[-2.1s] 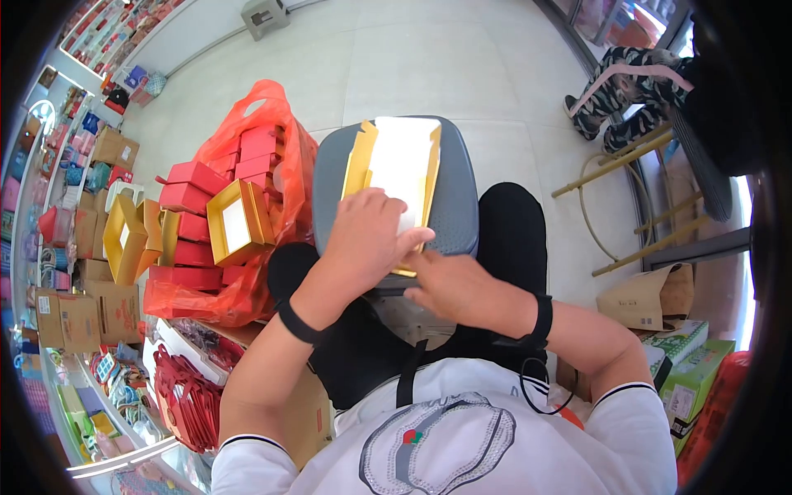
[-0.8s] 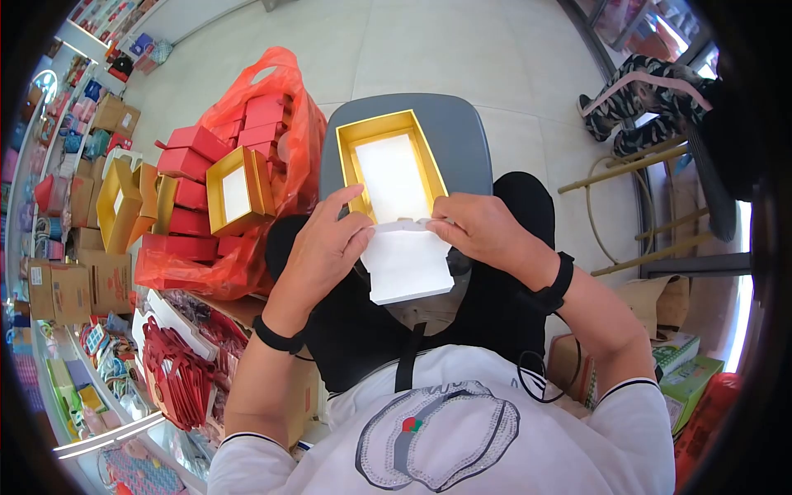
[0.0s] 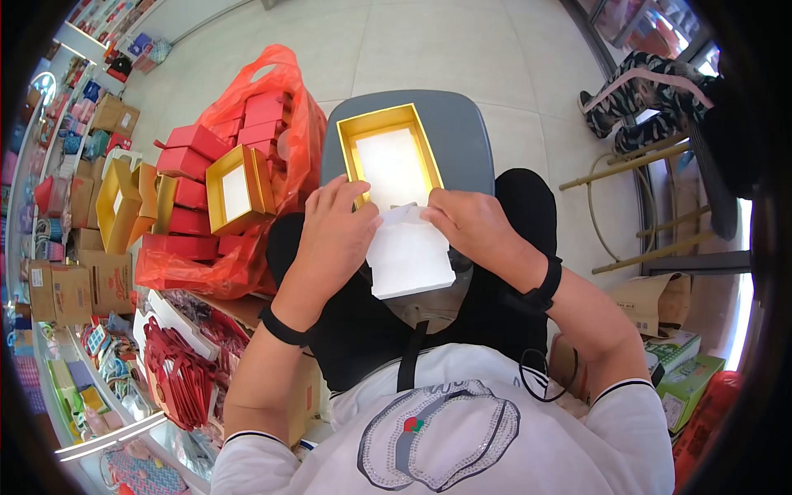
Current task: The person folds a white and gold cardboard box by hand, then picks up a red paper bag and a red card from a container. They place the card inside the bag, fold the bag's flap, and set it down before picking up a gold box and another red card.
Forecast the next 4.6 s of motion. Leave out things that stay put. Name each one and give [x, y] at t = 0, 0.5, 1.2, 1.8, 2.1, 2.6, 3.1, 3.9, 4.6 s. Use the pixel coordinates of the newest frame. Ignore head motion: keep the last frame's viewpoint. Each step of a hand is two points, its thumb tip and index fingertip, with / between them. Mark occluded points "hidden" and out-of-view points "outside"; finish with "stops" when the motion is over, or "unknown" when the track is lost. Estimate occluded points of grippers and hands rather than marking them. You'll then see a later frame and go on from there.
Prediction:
white and gold cardboard tray box: [391, 176] [397, 170] [398, 169] [399, 170] [401, 168] [417, 173] [416, 168] [412, 156] [409, 150]
left hand: [375, 224]/[371, 216] [392, 213]/[398, 195] [358, 225]/[360, 200] [346, 250]/[360, 230] [344, 221]/[377, 193] [373, 240]/[422, 218] [382, 235]/[418, 212] [388, 218]/[392, 202] [393, 221]/[391, 195]
right hand: [426, 214]/[439, 214] [428, 213]/[438, 208] [435, 215]/[441, 209] [435, 213]/[444, 210] [435, 213]/[444, 211] [462, 234]/[459, 220] [462, 229]/[454, 214] [443, 213]/[447, 209] [440, 212]/[444, 178]

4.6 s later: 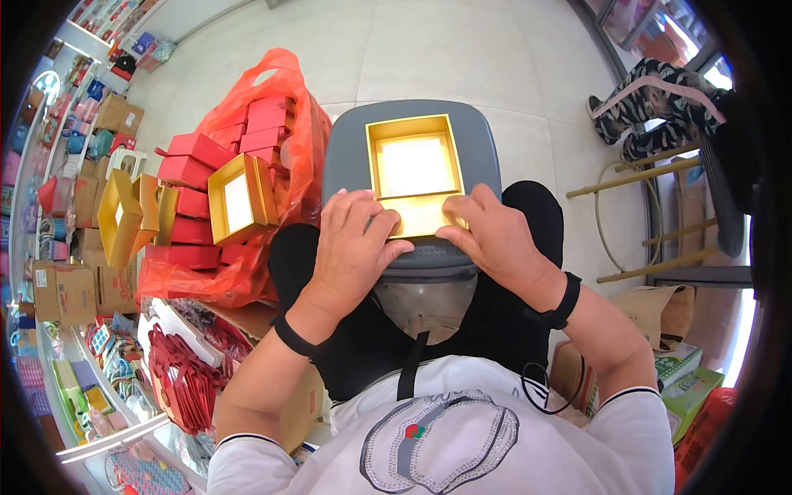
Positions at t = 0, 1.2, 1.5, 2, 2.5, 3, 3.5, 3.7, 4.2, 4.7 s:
white and gold cardboard tray box: [415, 173] [415, 172] [359, 174] [230, 186] [218, 200] stops
red paper gift bag with cream panel and emblem: hidden [172, 381] [172, 381] [172, 381] [172, 381] [172, 381] [166, 390] [167, 390] [169, 390] [143, 396]
stack of flat red paper gift bags: [176, 378] [176, 378] [176, 378] [176, 378] [176, 378] [176, 378] [172, 392] [172, 391] [166, 393] [140, 403]
left hand: [397, 242]/[395, 217] [406, 240]/[400, 232] [352, 252]/[346, 246] [210, 301]/[186, 289] [178, 432]/[172, 433] [178, 420]/[186, 420] [178, 406]/[158, 408] [188, 400]/[161, 402] [184, 404]/[167, 401] [153, 422]/[146, 421]
right hand: [445, 235]/[450, 199] [448, 240]/[458, 223] [397, 241]/[400, 228] [238, 228]/[244, 222] [207, 264]/[196, 250] [189, 393]/[189, 385] [180, 383]/[182, 374] [179, 380]/[182, 374] [184, 393]/[182, 382] [187, 392]/[186, 383]

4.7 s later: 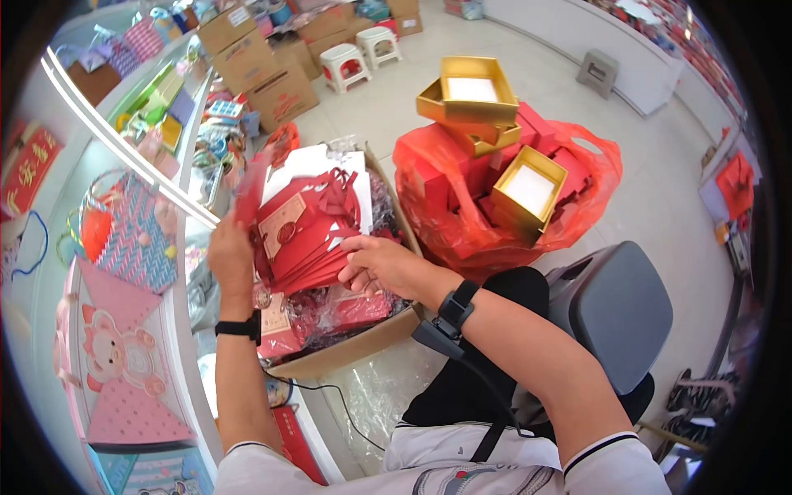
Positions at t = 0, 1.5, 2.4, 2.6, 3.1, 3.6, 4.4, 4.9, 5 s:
red paper gift bag with cream panel and emblem: [252, 192] [636, 302] [630, 304] [632, 303] [635, 305] [648, 311] [660, 291] [640, 300] [640, 297]
stack of flat red paper gift bags: [252, 196] [678, 328] [687, 333] [699, 299] stops
left hand: [239, 223]/[231, 212] [629, 292]/[638, 270] [618, 298]/[634, 273] [617, 297]/[633, 273] [617, 298]/[632, 272] [684, 291]/[679, 265] [620, 260]/[604, 236] [657, 289]/[654, 269] [656, 279]/[651, 260]
right hand: [350, 260]/[342, 248] [657, 340]/[657, 327] [675, 333]/[670, 337] [681, 331]/[677, 337] [683, 328]/[680, 328] [712, 309]/[705, 304] [687, 336]/[678, 334] [675, 343]/[694, 324] [691, 333]/[708, 317]

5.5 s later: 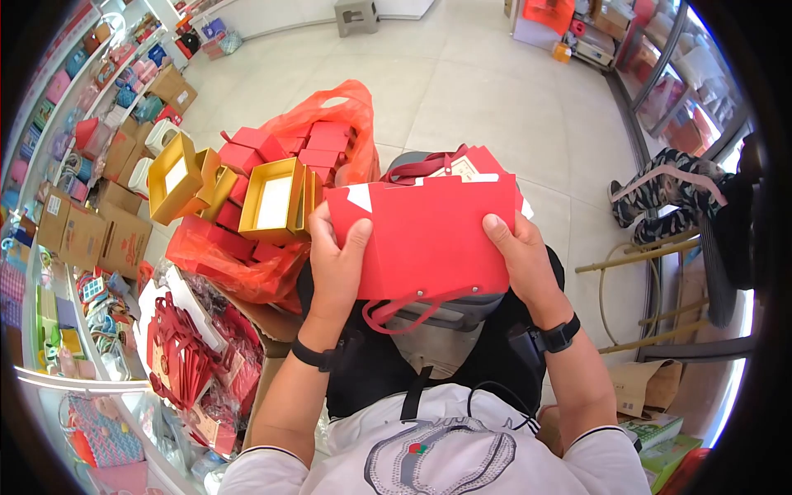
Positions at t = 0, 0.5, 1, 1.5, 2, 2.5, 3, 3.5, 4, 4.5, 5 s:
red paper gift bag with cream panel and emblem: [423, 238] [425, 237] [429, 240] [432, 240] [433, 246] [445, 228] [454, 237] [457, 238] [455, 237] [451, 248] [456, 248]
left hand: [366, 219]/[343, 192] [376, 224]/[356, 201] [363, 231]/[354, 226] [391, 248]/[375, 212] [375, 231]/[380, 208] [366, 233]/[377, 192] [395, 219]/[399, 199] [461, 225]/[454, 224] [457, 220]/[443, 223] [402, 231]/[373, 183] [405, 237]/[405, 196]
right hand: [490, 214]/[472, 207] [474, 235]/[461, 222] [481, 220]/[479, 185] [481, 228]/[489, 197] [482, 232]/[492, 204] [489, 237]/[500, 185] [514, 214]/[498, 197] [507, 224]/[498, 200] [517, 221]/[500, 199] [506, 230]/[497, 211] [504, 238]/[499, 212]

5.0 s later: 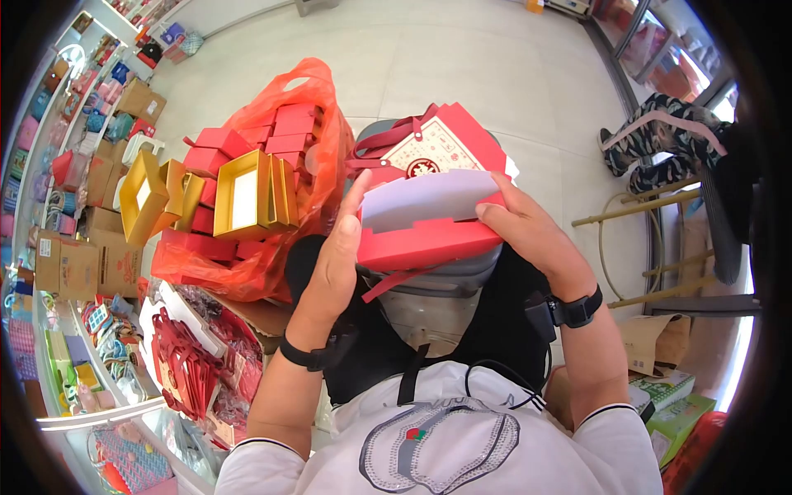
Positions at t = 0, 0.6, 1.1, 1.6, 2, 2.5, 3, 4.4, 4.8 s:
left hand: [366, 222]/[364, 175] [371, 223]/[378, 195] [367, 214]/[370, 208] [374, 214]/[379, 203] [375, 211]/[381, 199] [376, 213]/[385, 193] [417, 254]/[414, 200] [377, 227]/[384, 208] [382, 222]/[383, 205]
right hand: [482, 206]/[475, 176] [480, 196]/[468, 184] [470, 204]/[466, 197] [468, 208]/[459, 200] [462, 202]/[465, 201] [453, 203]/[458, 203] [469, 190]/[458, 198] [458, 215]/[457, 212] [452, 210]/[459, 211]

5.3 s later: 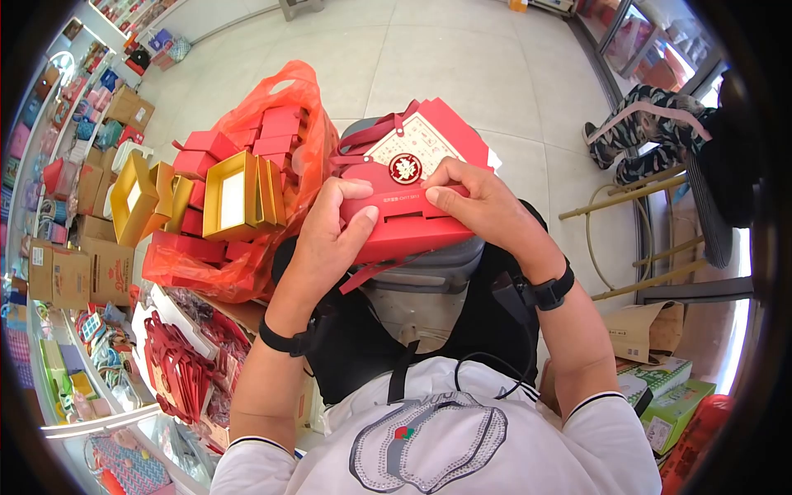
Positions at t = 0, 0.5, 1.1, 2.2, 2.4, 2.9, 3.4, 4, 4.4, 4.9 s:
white and gold cardboard tray box: [230, 197] [230, 197] [230, 197] [230, 197] [230, 197] [230, 197] [234, 201] [313, 167] [339, 195] [338, 237]
red paper gift bag with cream panel and emblem: [403, 223] [409, 218] [404, 180] [404, 188] [405, 171] [421, 180] [430, 192] [423, 189] [426, 191] [414, 221]
left hand: [374, 214]/[365, 195] [396, 248]/[382, 198] [388, 227]/[343, 173] [354, 209]/[342, 194] [382, 232]/[372, 215] [212, 209]/[195, 200] [204, 218]/[199, 225] [274, 210]/[259, 179] [299, 234]/[284, 196] [298, 208]/[273, 185]
right hand: [431, 193]/[435, 198] [437, 197]/[438, 195] [458, 189]/[440, 176] [449, 177]/[429, 157] [440, 168]/[423, 149] [466, 162]/[436, 151] [473, 168]/[437, 167] [465, 170]/[436, 164] [468, 169]/[440, 165] [451, 191]/[432, 188]

